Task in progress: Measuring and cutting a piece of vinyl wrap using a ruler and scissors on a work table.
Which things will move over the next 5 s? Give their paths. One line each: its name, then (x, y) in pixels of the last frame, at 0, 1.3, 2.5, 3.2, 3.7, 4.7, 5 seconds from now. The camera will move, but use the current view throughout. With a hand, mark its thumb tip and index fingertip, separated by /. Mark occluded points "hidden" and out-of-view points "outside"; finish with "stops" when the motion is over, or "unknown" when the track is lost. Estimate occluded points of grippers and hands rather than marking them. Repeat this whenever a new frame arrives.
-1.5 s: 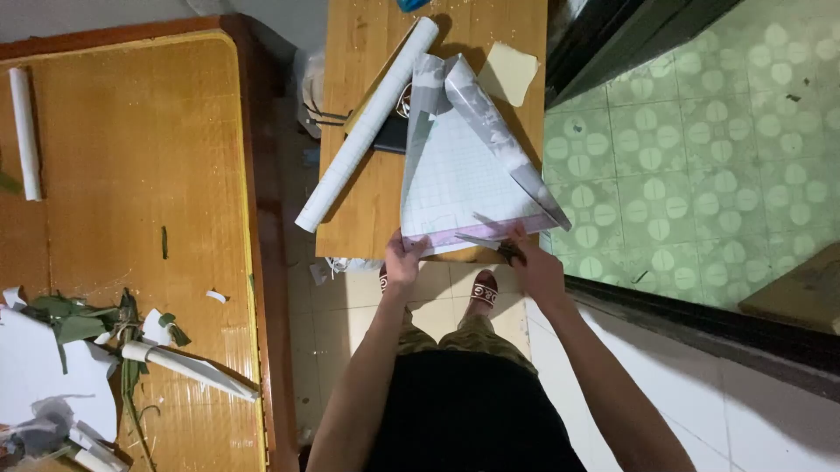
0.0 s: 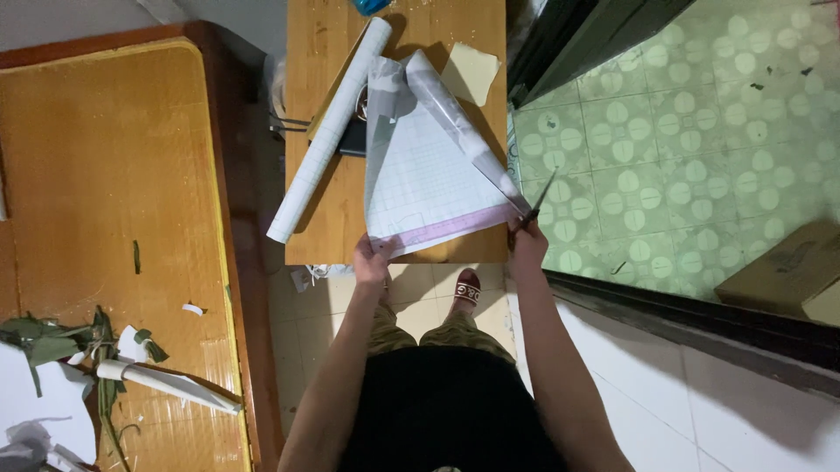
scissors with black and orange handles: (535, 210) (531, 209) (520, 255) (521, 258) (525, 258) (531, 259) (527, 251)
pink plastic ruler: (441, 229) (449, 233) (432, 265) (428, 266) (430, 265) stops
curled vinyl wrap sheet with grid backing: (427, 164) (430, 171) (421, 190) stops
left hand: (395, 238)/(384, 230) (396, 247)/(389, 243) (421, 269)/(428, 283) (417, 264)/(416, 289) (406, 262)/(411, 279) (393, 261)/(401, 264) (383, 260)/(383, 259)
right hand: (514, 225)/(522, 214) (496, 225)/(507, 225) (484, 263)/(492, 267) (487, 266)/(494, 267) (487, 268)/(500, 272) (492, 266)/(501, 270) (499, 265)/(505, 264)

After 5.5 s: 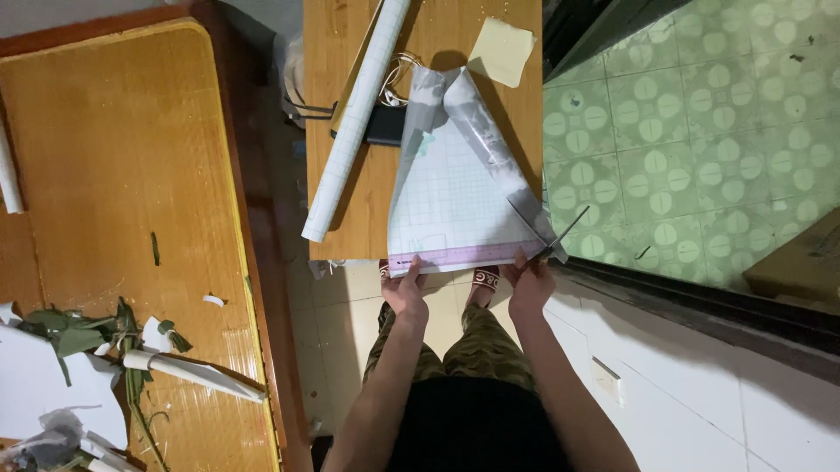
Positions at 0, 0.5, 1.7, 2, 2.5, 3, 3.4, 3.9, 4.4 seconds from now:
left hand: (417, 261)/(398, 268) (414, 259)/(399, 267) (410, 251)/(391, 261) (407, 251)/(387, 265) (406, 247)/(384, 262) (408, 244)/(386, 259) (410, 243)/(387, 258) (414, 250)/(379, 255) (402, 250)/(407, 252)
right hand: (525, 257)/(531, 256) (520, 271)/(527, 267) (516, 259)/(516, 264) (514, 257)/(508, 254) (513, 261)/(506, 252) (510, 251)/(505, 254) stops

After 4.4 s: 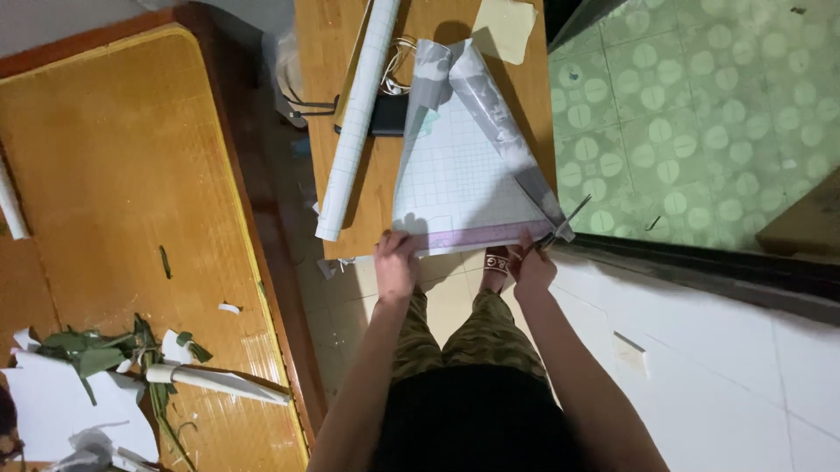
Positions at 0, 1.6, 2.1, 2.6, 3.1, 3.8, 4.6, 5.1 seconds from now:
scissors with black and orange handles: (556, 232) (550, 379) (560, 365) (574, 345) (527, 304) (529, 330) (554, 330) (545, 312)
left hand: (415, 244)/(420, 245) (428, 251)/(431, 245) stops
right hand: (525, 236)/(521, 240) (530, 385)/(533, 376) (542, 422)/(542, 425) (564, 344)/(541, 348) (527, 318)/(505, 321) (524, 355)/(501, 336) (555, 352)/(517, 344) (530, 329)/(518, 322)

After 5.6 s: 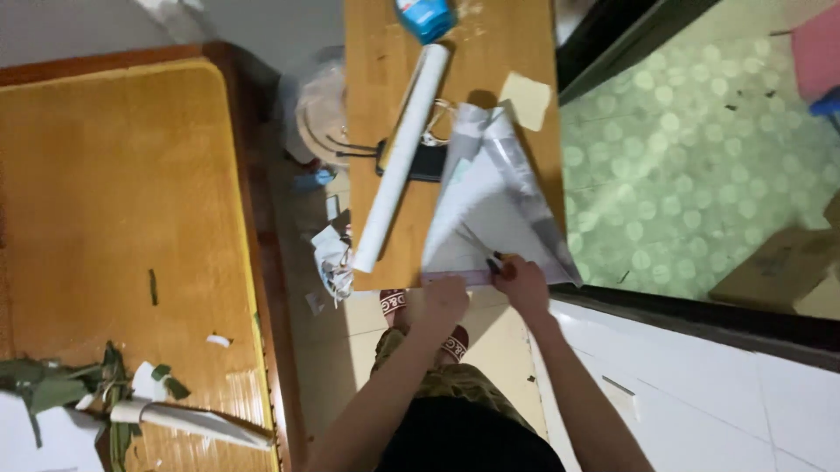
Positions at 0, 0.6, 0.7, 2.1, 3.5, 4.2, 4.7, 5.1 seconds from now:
scissors with black and orange handles: (491, 256) (487, 264) (486, 267) (473, 265) (494, 277) (495, 273) (496, 275) (534, 290)
left hand: (452, 294)/(456, 305) (469, 308)/(468, 310) (470, 308)/(468, 311) (502, 290)/(488, 286) (497, 302)/(487, 284) (498, 297)/(485, 279) (508, 301)/(491, 281) (535, 314)/(488, 283)
right hand: (488, 277)/(503, 266) (493, 282)/(498, 267) (493, 285)/(498, 268) (484, 281)/(491, 273) (514, 303)/(524, 309) (511, 284)/(514, 293) (500, 288)/(515, 298) (529, 308)/(542, 309)

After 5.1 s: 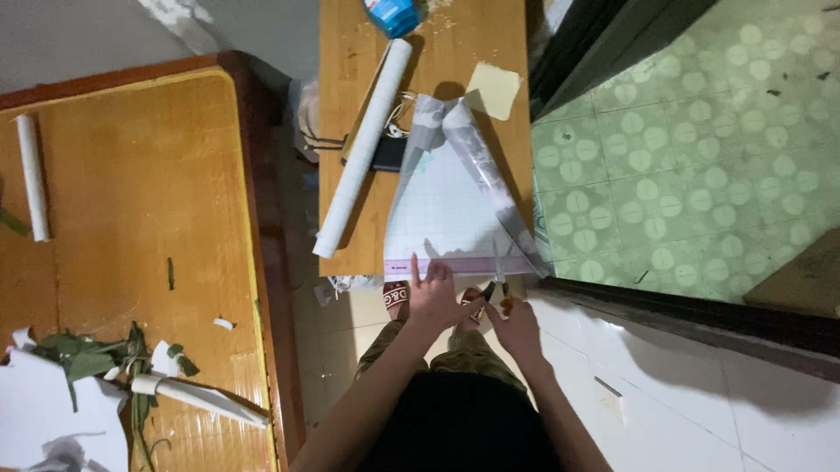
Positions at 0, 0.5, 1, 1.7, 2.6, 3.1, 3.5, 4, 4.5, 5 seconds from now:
scissors with black and orange handles: (499, 282) (568, 273) (558, 259) (556, 257) (557, 258) (558, 259) (558, 264) (446, 289) (423, 281) (423, 274)
left hand: (487, 304)/(450, 269) (474, 294)/(451, 270) (446, 301)/(451, 271) (446, 302)/(451, 270) (421, 291)/(439, 271) (404, 290)/(418, 272) (404, 288)/(418, 269) (404, 290)/(418, 273) (402, 289)/(411, 279) (362, 306)/(347, 280)
right hand: (488, 299)/(507, 302) (542, 287)/(546, 287) (530, 267)/(535, 273) (530, 269)/(533, 272) (529, 268)/(534, 279) (531, 270)/(537, 284) (539, 276)/(538, 284) (445, 299)/(448, 276) (432, 305)/(440, 275) (432, 299)/(439, 286)

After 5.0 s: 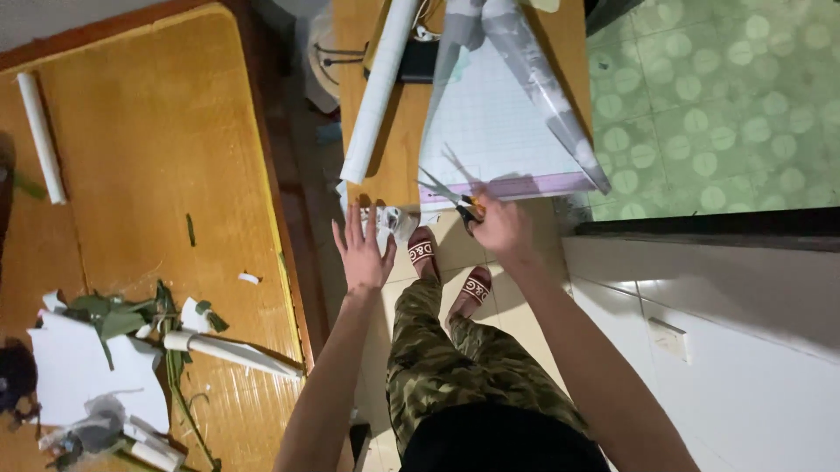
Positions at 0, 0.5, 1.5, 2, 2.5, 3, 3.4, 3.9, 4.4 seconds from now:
scissors with black and orange handles: (455, 199) (455, 195) (459, 195) (475, 269) (475, 262) (474, 253) stops
left hand: (391, 235)/(373, 203) (415, 202)/(356, 182) (429, 197)/(343, 184) stops
right hand: (467, 226)/(473, 212) (467, 223)/(474, 204) (466, 216)/(481, 210) (467, 284)/(468, 298) (466, 273)/(469, 300) (463, 262)/(471, 294) (456, 265)/(465, 297) stops

